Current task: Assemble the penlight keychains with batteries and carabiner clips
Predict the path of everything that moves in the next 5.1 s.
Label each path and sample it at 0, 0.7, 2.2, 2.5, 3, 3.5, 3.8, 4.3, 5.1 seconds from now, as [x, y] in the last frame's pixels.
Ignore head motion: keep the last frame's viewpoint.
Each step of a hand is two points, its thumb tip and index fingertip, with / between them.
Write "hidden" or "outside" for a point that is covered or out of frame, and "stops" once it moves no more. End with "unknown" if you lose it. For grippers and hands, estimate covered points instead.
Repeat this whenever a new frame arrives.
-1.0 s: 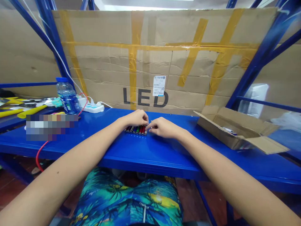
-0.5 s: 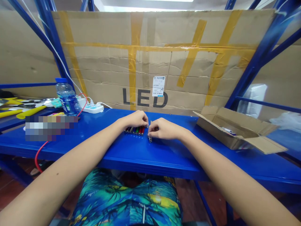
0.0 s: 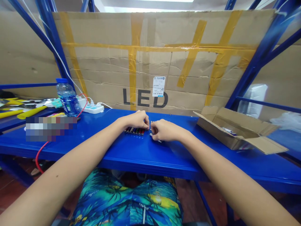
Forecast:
silver penlight body: [155, 136] [166, 120] [165, 120] [164, 119] [160, 116] [160, 116] [162, 117] stops
silver button battery: hidden hidden [152, 131] [152, 131] [159, 113] [159, 114] hidden hidden hidden
silver button battery: hidden hidden [154, 132] [154, 132] [154, 132] [154, 132] [154, 132] [153, 131] [157, 122]
left hand: [147, 128]/[147, 129] [147, 127]/[155, 131] [150, 132]/[151, 132] [149, 134]/[150, 134] [158, 112]/[159, 113] [158, 116]/[161, 116] [154, 118]/[157, 119] [153, 131]/[155, 133] [155, 124]/[156, 125]
right hand: [155, 138]/[154, 136] [169, 123]/[167, 124] [165, 120]/[165, 118] [164, 119]/[163, 117] [161, 118]/[159, 117] [160, 118]/[161, 115] [163, 120]/[161, 118] [165, 121]/[162, 119] [165, 123]/[162, 120]

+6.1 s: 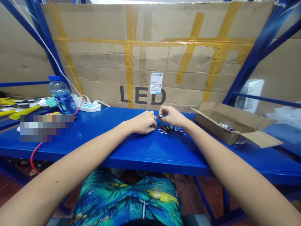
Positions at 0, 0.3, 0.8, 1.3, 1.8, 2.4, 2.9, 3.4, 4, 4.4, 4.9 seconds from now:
silver penlight body: [160, 116] [160, 117] [159, 116] [158, 115] [150, 109] [142, 101] [153, 109] [152, 112] stops
silver penlight end cap: [146, 129] [146, 129] [146, 129] [146, 129] [146, 129] [147, 128] [158, 110] [157, 112] stops
silver button battery: [154, 129] [154, 129] [158, 112] hidden hidden hidden hidden hidden hidden hidden hidden
left hand: [154, 128]/[154, 131] [153, 130]/[153, 131] [157, 114]/[159, 115] [157, 116]/[158, 117] [152, 108]/[152, 105] [144, 97]/[143, 95] [155, 110]/[157, 106] [156, 113]/[157, 113] [155, 113]/[154, 114] stops
right hand: [163, 120]/[161, 116] [162, 121]/[160, 117] [159, 123]/[159, 118] [153, 121]/[158, 115] [148, 117]/[150, 111] [148, 128]/[147, 130] [157, 106]/[161, 108] [155, 111]/[158, 114] [158, 113]/[153, 113] [158, 111]/[159, 117] [159, 112]/[154, 116]

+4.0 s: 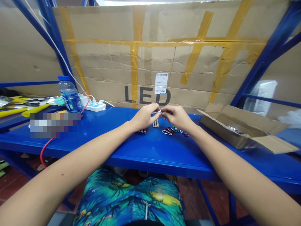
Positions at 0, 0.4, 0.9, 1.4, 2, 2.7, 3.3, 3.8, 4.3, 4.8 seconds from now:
right hand: [163, 113]/[158, 114] [163, 112]/[163, 118] [164, 113]/[159, 117] [165, 116]/[165, 121] [165, 116]/[170, 120] [164, 116]/[167, 121] stops

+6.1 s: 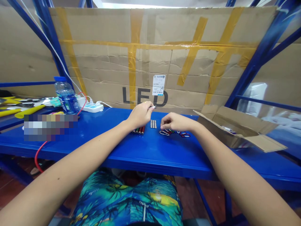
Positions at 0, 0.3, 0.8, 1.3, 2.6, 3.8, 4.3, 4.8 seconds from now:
silver penlight body: [153, 108] [153, 109] [155, 111] [155, 112] [156, 114] [156, 114] [155, 114] [153, 109]
silver carabiner clip: [164, 133] [164, 133] [157, 142] [156, 138] [163, 114] [164, 114] [163, 114] [164, 111]
silver penlight end cap: [156, 107] [156, 108] [158, 111] [158, 111] [160, 113] [160, 113] [160, 113] [159, 110]
left hand: [153, 108]/[153, 110] [154, 108]/[154, 111] [157, 111]/[157, 114] [157, 111]/[157, 114] [162, 116]/[155, 120] [159, 120]/[158, 113] [159, 116]/[159, 115] [153, 111]/[153, 111]
right hand: [162, 128]/[164, 130] [163, 135]/[163, 133] [161, 145]/[160, 147] [158, 141]/[159, 142] [158, 116]/[164, 119] [164, 114]/[166, 115] [163, 114]/[165, 116] [165, 109]/[167, 112]

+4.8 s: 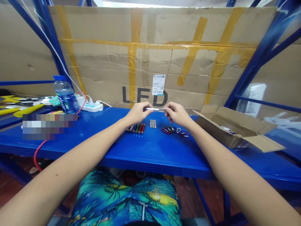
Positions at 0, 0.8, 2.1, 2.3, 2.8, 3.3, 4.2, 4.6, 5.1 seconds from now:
silver penlight body: [152, 109] [157, 112] [155, 115] stops
left hand: [153, 110]/[153, 110] [151, 101]/[154, 105] [143, 94]/[156, 106] stops
right hand: [165, 108]/[166, 112] [159, 114]/[161, 118] [158, 115]/[161, 122] stops

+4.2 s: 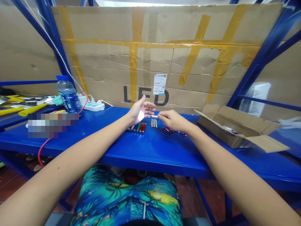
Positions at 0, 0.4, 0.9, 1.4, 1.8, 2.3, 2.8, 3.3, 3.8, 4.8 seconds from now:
silver penlight body: [155, 117] [155, 116] [155, 116] [156, 116] [157, 115] [157, 113] [156, 115] [156, 115] [159, 110] [156, 112]
left hand: [146, 94]/[155, 106] [146, 94]/[156, 106] [145, 94]/[156, 105] [144, 94]/[156, 104] [142, 92]/[155, 102] [143, 93]/[155, 104] [145, 94]/[156, 106] [145, 94]/[156, 106] [144, 93]/[156, 105] [151, 113]/[153, 110]
right hand: [158, 116]/[164, 122] [157, 115]/[164, 122] [158, 115]/[164, 121] [159, 115]/[166, 121] [160, 114]/[161, 119] [160, 112]/[157, 115] [159, 113]/[157, 117] [159, 112]/[155, 116] [163, 108]/[160, 113] [161, 113]/[157, 113]

